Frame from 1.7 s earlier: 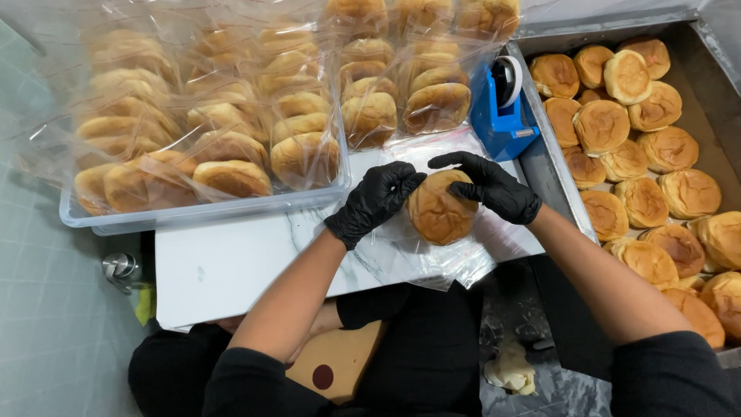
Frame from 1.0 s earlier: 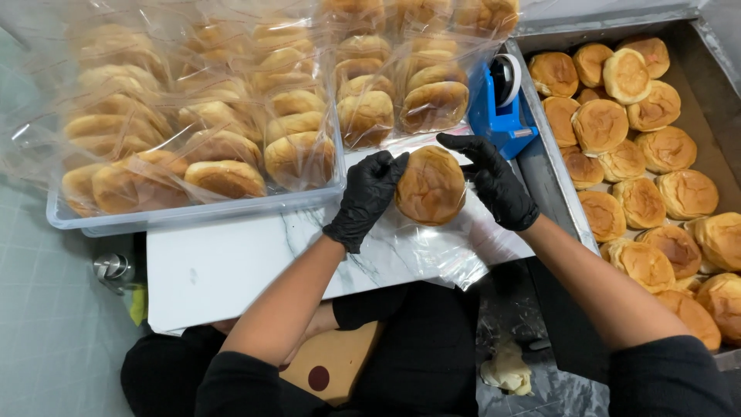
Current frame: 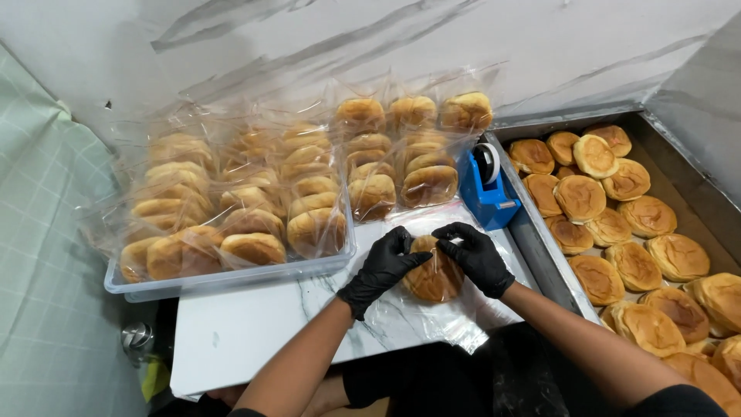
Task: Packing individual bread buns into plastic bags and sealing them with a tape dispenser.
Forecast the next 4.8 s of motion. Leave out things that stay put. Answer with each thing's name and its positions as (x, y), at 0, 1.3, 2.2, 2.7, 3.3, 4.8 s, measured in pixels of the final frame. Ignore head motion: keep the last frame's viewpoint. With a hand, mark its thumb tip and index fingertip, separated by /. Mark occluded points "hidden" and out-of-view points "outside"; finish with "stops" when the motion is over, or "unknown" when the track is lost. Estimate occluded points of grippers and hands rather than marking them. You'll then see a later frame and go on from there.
bread bun in clear plastic bag: (433, 271) (404, 295) (437, 229) (427, 227) (434, 238) (435, 214)
left hand: (428, 254)/(405, 250) (411, 238)/(408, 240) (419, 237)/(414, 215) (423, 236)/(413, 212) (433, 243)/(427, 213) (409, 239)/(406, 222)
right hand: (436, 238)/(436, 227) (413, 292)/(415, 254) (460, 224)/(469, 218) (481, 210)/(472, 205) (456, 236)/(452, 223) (454, 222)/(451, 223)

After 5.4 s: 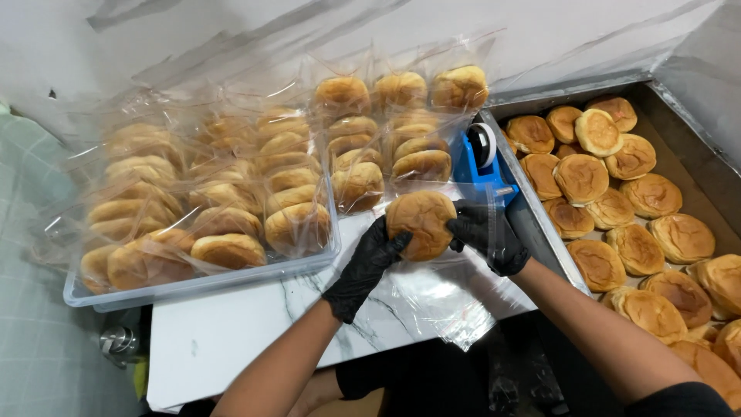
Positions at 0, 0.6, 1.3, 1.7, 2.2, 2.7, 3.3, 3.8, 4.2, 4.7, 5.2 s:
bread bun in clear plastic bag: (420, 225) (403, 219) (400, 219) (395, 214) (399, 216) (431, 219) (435, 228) (430, 239) (424, 233) (429, 233) (438, 221)
left hand: (417, 224)/(412, 206) (411, 224)/(406, 211) (387, 213)/(397, 205) (383, 210)/(392, 202) (394, 212)/(394, 198) (399, 220)/(402, 204) (413, 236)/(408, 211) (427, 249)/(423, 230) (421, 237)/(420, 226) (408, 240)/(421, 224) (423, 237)/(420, 217)
right hand: (440, 220)/(439, 211) (537, 189)/(486, 186) (481, 198)/(481, 207) (464, 218)/(457, 207) (425, 250)/(426, 231) (429, 221)/(437, 204) (439, 221)/(444, 210) (438, 225)/(437, 211) (464, 212)/(449, 211) (474, 218)/(461, 205) (481, 200)/(474, 190)

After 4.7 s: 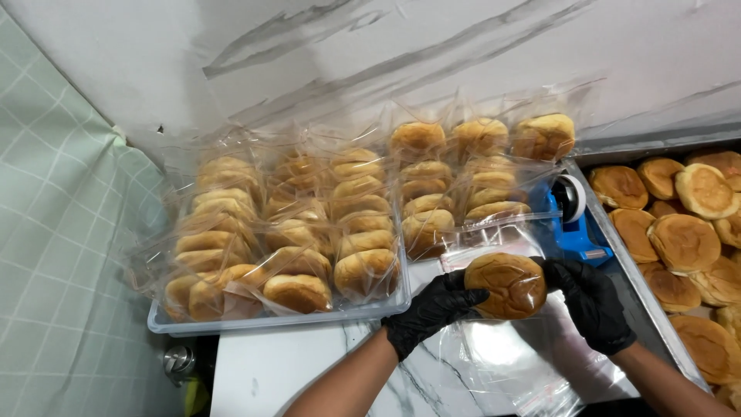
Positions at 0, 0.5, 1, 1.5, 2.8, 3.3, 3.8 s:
bread bun in clear plastic bag: (505, 286) (515, 274) (503, 284) (496, 282) (562, 236) (567, 234) (527, 271)
left hand: (485, 294)/(497, 275) (502, 293)/(497, 269) (509, 306)/(500, 282) (508, 305)/(500, 280) (483, 308)/(466, 260) (470, 312)/(470, 255) (472, 285)/(470, 253)
right hand: (558, 275)/(541, 259) (564, 255)/(555, 242) (563, 254)/(552, 241) (538, 267)/(538, 248) (563, 235)/(574, 217) (569, 233)/(579, 216) (529, 260)/(533, 239)

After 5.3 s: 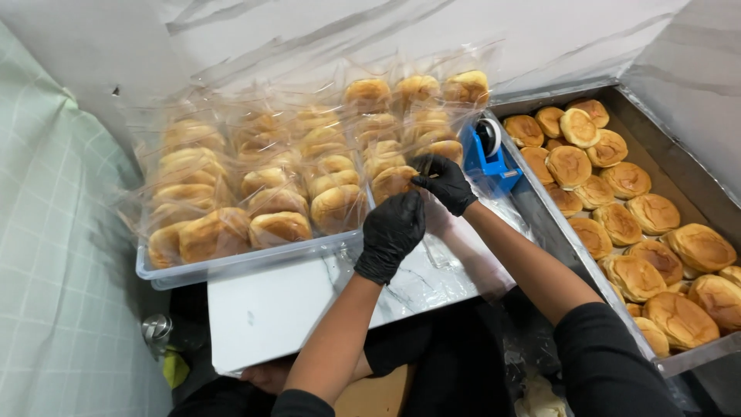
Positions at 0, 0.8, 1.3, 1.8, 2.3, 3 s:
left hand: (418, 203)/(414, 203) (421, 221)/(418, 201) (431, 232)/(426, 221) (411, 262)/(409, 239) (427, 262)/(417, 229) (425, 264)/(414, 231)
right hand: (407, 178)/(414, 167) (482, 156)/(478, 148) (478, 221)/(473, 212) (449, 241)/(454, 212) stops

